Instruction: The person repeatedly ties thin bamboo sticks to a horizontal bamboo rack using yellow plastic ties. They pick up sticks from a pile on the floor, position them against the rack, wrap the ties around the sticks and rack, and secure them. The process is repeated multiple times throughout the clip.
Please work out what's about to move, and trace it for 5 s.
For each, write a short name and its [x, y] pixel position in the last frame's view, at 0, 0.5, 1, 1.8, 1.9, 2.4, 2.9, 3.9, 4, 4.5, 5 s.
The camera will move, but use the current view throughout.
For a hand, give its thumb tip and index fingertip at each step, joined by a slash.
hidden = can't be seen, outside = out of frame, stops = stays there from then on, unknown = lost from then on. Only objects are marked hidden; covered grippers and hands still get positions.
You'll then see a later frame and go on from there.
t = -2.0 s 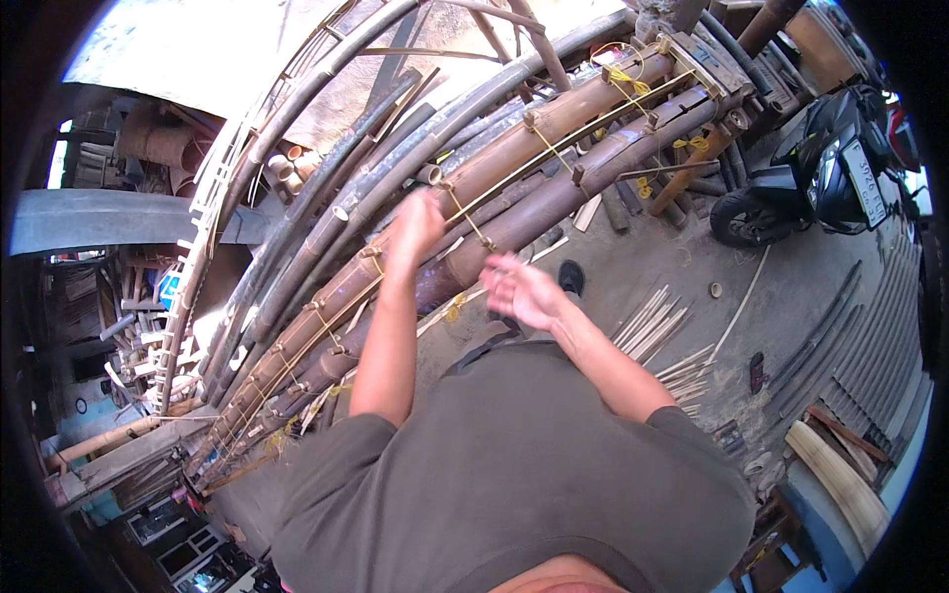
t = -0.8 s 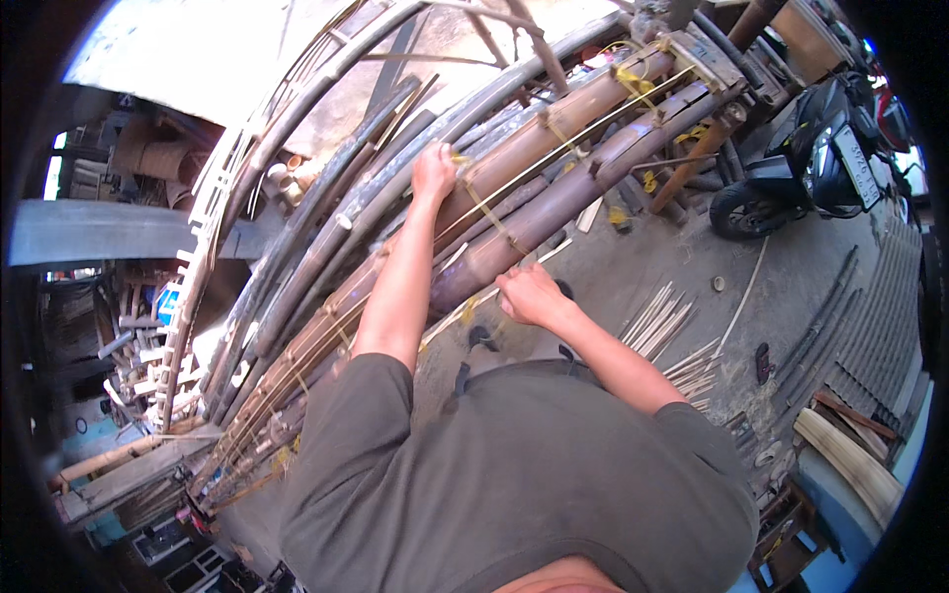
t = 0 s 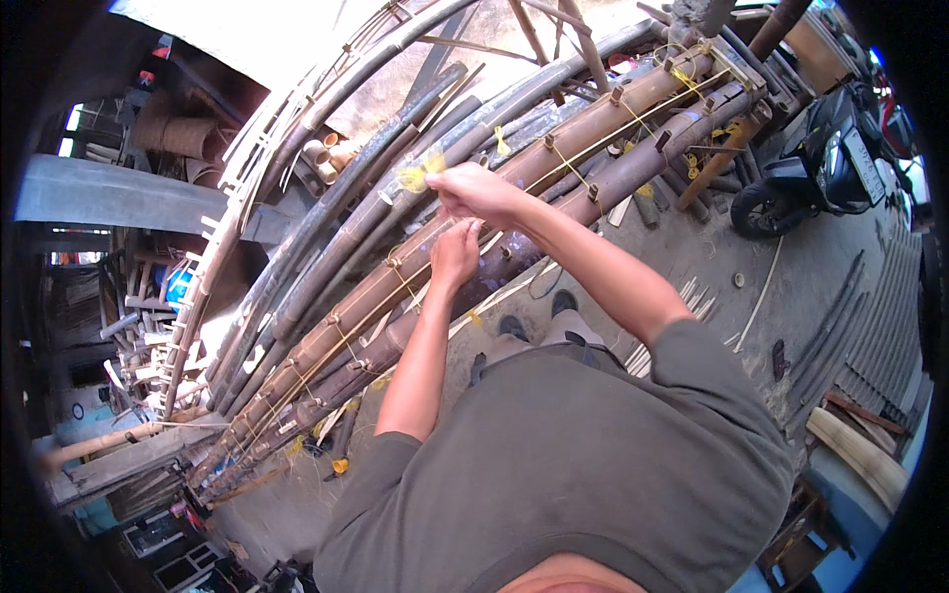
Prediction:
yellow plastic tie: [421, 173] [389, 153] hidden hidden hidden hidden hidden hidden hidden hidden hidden
yellow plastic tie: hidden hidden [416, 302] [340, 230] [276, 200] hidden hidden hidden hidden hidden hidden
yellow plastic tie: hidden hidden hidden hidden hidden [359, 347] [259, 318] hidden hidden hidden hidden
yellow plastic tie: hidden hidden hidden hidden hidden hidden hidden [317, 386] [334, 426] [252, 383] [246, 263]
left hand: [480, 228]/[478, 228] [445, 161]/[446, 162] [426, 285]/[414, 269] [377, 214]/[392, 217] [377, 210]/[382, 211] [361, 338]/[355, 322] [344, 329]/[352, 326] [321, 376]/[317, 363] [325, 372]/[319, 357] [310, 365]/[317, 363] [296, 310]/[301, 309]
right hand: [432, 179]/[449, 206] [496, 309]/[510, 308] [450, 289]/[439, 295] [420, 358]/[437, 359] [424, 359]/[439, 356] [405, 350]/[395, 353] [282, 319]/[303, 338] [351, 390]/[345, 392] [296, 390]/[294, 397] [273, 410]/[288, 412] [334, 432]/[345, 430]

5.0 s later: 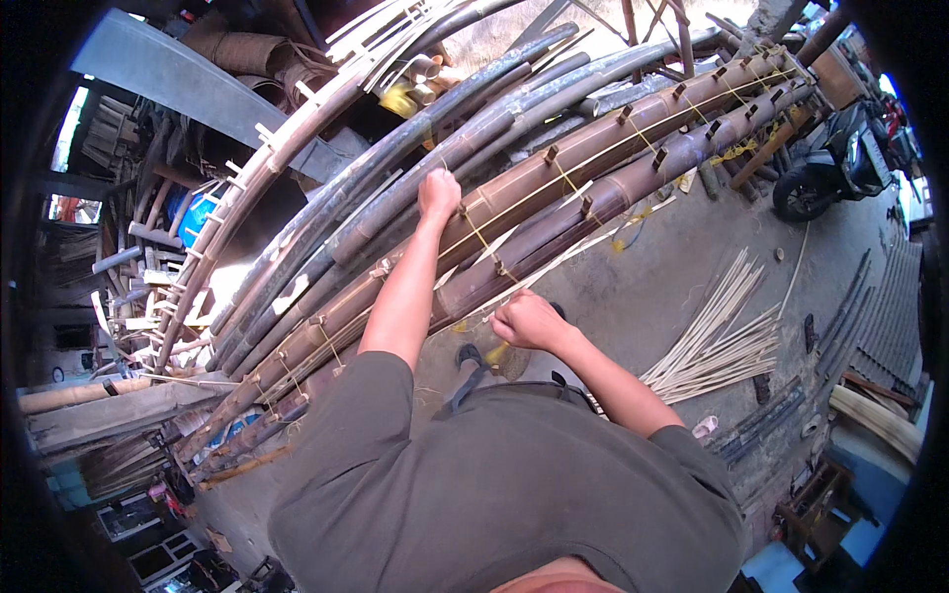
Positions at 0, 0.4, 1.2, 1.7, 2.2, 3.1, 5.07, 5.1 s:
yellow plastic tie: [397, 101] [393, 203] hidden hidden hidden hidden hidden hidden
yellow plastic tie: hidden [409, 286] [413, 304] [342, 235] hidden hidden hidden hidden
yellow plastic tie: hidden hidden hidden hidden [254, 270] [300, 324] [232, 300] [245, 302]
yellow plastic tie: hidden hidden hidden hidden hidden [327, 359] [270, 276] [276, 280]
left hand: [448, 171]/[448, 176] [376, 237]/[374, 248] [398, 280]/[401, 284] [369, 233]/[371, 231] [339, 332]/[339, 324] [338, 262]/[344, 263] [234, 305]/[233, 299] [241, 309]/[234, 301]
right hand: [496, 324]/[510, 323] [438, 332]/[428, 342] [416, 371]/[433, 368] [403, 373]/[408, 364] [260, 333]/[266, 337] [341, 389]/[355, 387] [273, 306]/[284, 289] [278, 310]/[291, 295]

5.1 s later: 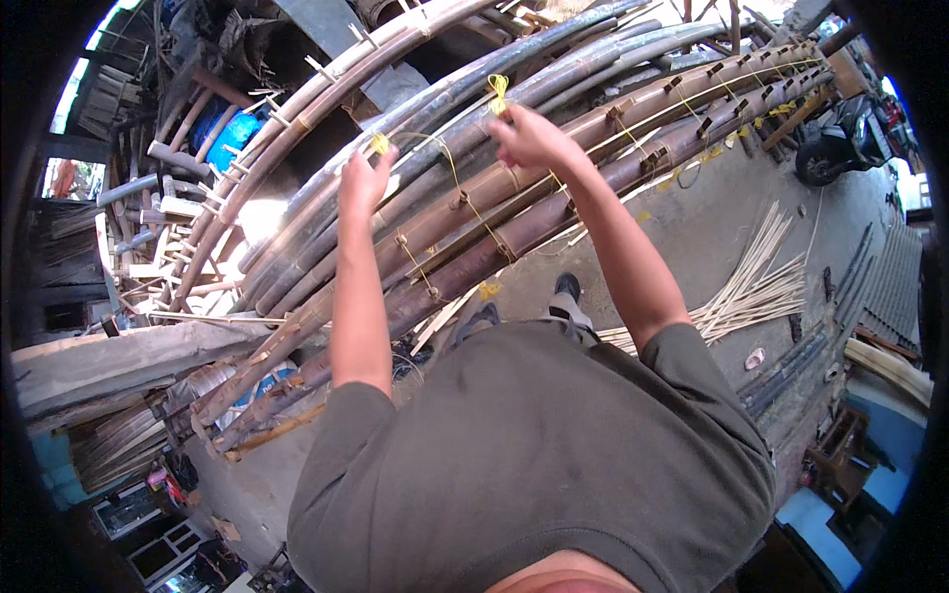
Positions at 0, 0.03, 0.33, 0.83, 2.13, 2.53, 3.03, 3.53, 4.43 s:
yellow plastic tie: hidden hidden [484, 224] [500, 298] [524, 290] [503, 293] [562, 253] [451, 210] hidden
left hand: [387, 147]/[374, 148] [393, 155]/[371, 154] [480, 233]/[480, 227] [479, 231]/[479, 221] [481, 231]/[479, 224] [482, 230]/[480, 220] [494, 228]/[483, 224] [479, 221]/[476, 221] [401, 209]/[394, 211]
right hand: [497, 125]/[501, 115] [498, 133]/[507, 125] [557, 248]/[543, 245] [529, 318]/[529, 324] [525, 317]/[524, 323] [532, 335]/[531, 343] [568, 269]/[562, 268] [440, 176]/[447, 186] [457, 327]/[455, 320]

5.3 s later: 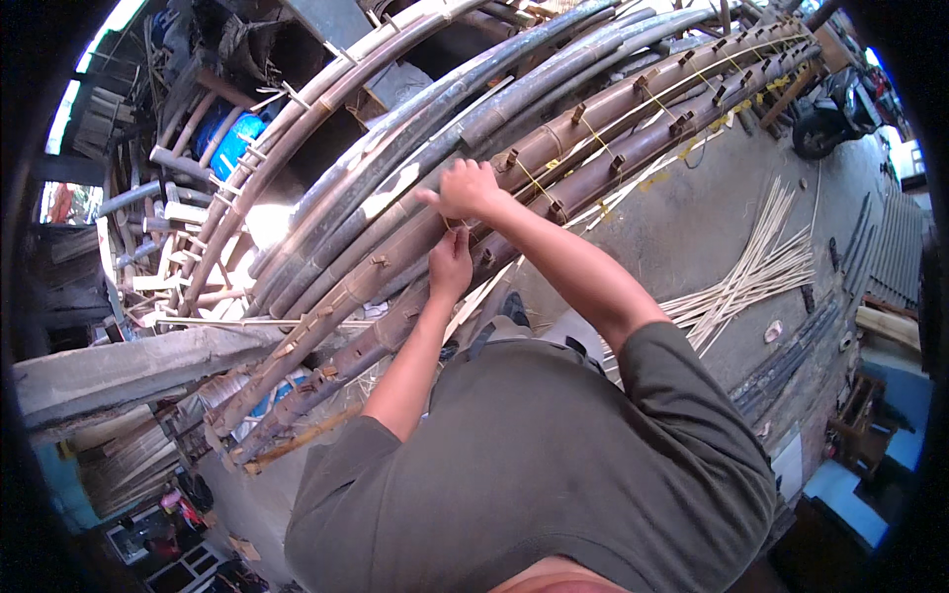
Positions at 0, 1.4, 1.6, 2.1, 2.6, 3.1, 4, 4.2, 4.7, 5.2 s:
thin bamboo stick: hidden hidden hidden hidden hidden hidden [820, 256] [866, 220] [811, 74] [703, 52]
yellow plastic tie: hidden [476, 196] [463, 209] [384, 189] hidden hidden hidden hidden hidden hidden
yellow plastic tie: [454, 222] [511, 185] [513, 206] [515, 244] hidden hidden hidden hidden hidden hidden
left hand: [465, 229]/[466, 232] [494, 238]/[508, 211] [488, 239]/[494, 222] [361, 160]/[378, 170] [519, 112]/[498, 95] [686, 305]/[684, 294] [696, 287]/[684, 282] [745, 232]/[738, 227] [764, 105]/[756, 114] [651, 83]/[640, 89]
right hand: [421, 191]/[453, 178] [499, 211]/[499, 229] [488, 209]/[490, 229] [535, 265]/[542, 281] [607, 294]/[597, 299] [691, 298]/[684, 303] [780, 294]/[777, 297] [829, 252]/[824, 252] [797, 85]/[789, 83] [756, 102]/[750, 106]

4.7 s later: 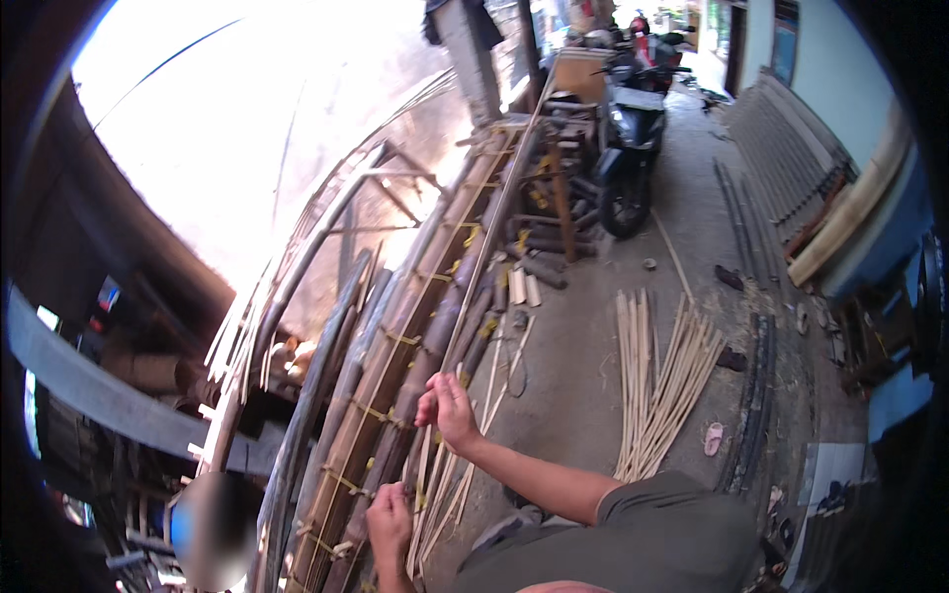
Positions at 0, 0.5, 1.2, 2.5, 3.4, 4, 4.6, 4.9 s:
thin bamboo stick: [472, 296] [401, 346] [455, 215] [463, 211] [468, 204] [469, 190] [469, 188] [476, 218]
yellow plastic tie: hidden hidden hidden [490, 164] [433, 159] [479, 186] hidden hidden
yellow plastic tie: hidden hidden hidden hidden hidden hidden [506, 156] [526, 141]
left hand: [397, 486]/[402, 494] [318, 521]/[317, 530] [455, 183]/[445, 184] [490, 177]/[484, 181] [494, 172]/[487, 174] [488, 161]/[491, 166] [487, 151]/[483, 155] [506, 150]/[503, 151]
right hand: [441, 378]/[430, 388] [450, 399]/[449, 408] [580, 223]/[576, 229] [515, 167]/[515, 163] [464, 154]/[467, 166] [519, 177]/[528, 182] [534, 165]/[530, 170] [542, 134]/[536, 138]

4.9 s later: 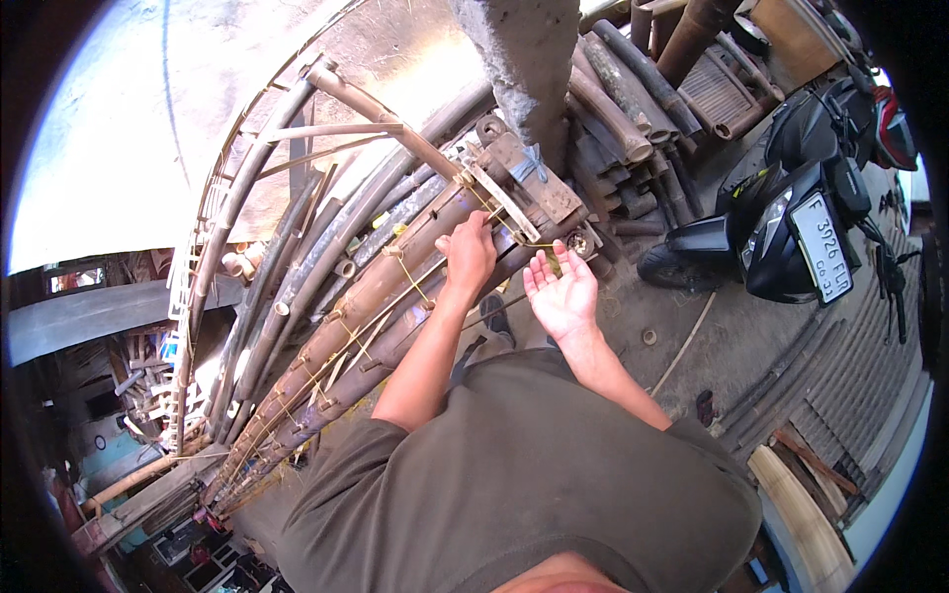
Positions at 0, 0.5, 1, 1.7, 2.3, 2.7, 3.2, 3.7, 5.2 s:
thin bamboo stick: [383, 314] [379, 312] [369, 311] [369, 311] [356, 317] [354, 323] [389, 289] stops
yellow plastic tie: [531, 245] [368, 265] [401, 260] hidden hidden hidden hidden hidden hidden
yellow plastic tie: hidden hidden hidden [360, 326] [368, 342] [295, 355] [288, 268] hidden hidden
yellow plastic tie: hidden hidden hidden hidden hidden hidden hidden [314, 388] [354, 352]
left hand: [488, 227]/[487, 219] [485, 220]/[484, 220] [474, 191]/[481, 195] [332, 295]/[332, 298] [368, 330]/[366, 320] [362, 324]/[370, 318] [311, 265]/[324, 262] [320, 367]/[322, 360] [282, 375]/[284, 375]
right hand: [573, 251]/[559, 247] [420, 198]/[430, 184] [509, 303]/[528, 309] [411, 371]/[414, 364] [413, 341]/[404, 344] [318, 306]/[339, 290] [382, 394]/[399, 393] [355, 395]/[351, 398] [318, 435]/[320, 433]

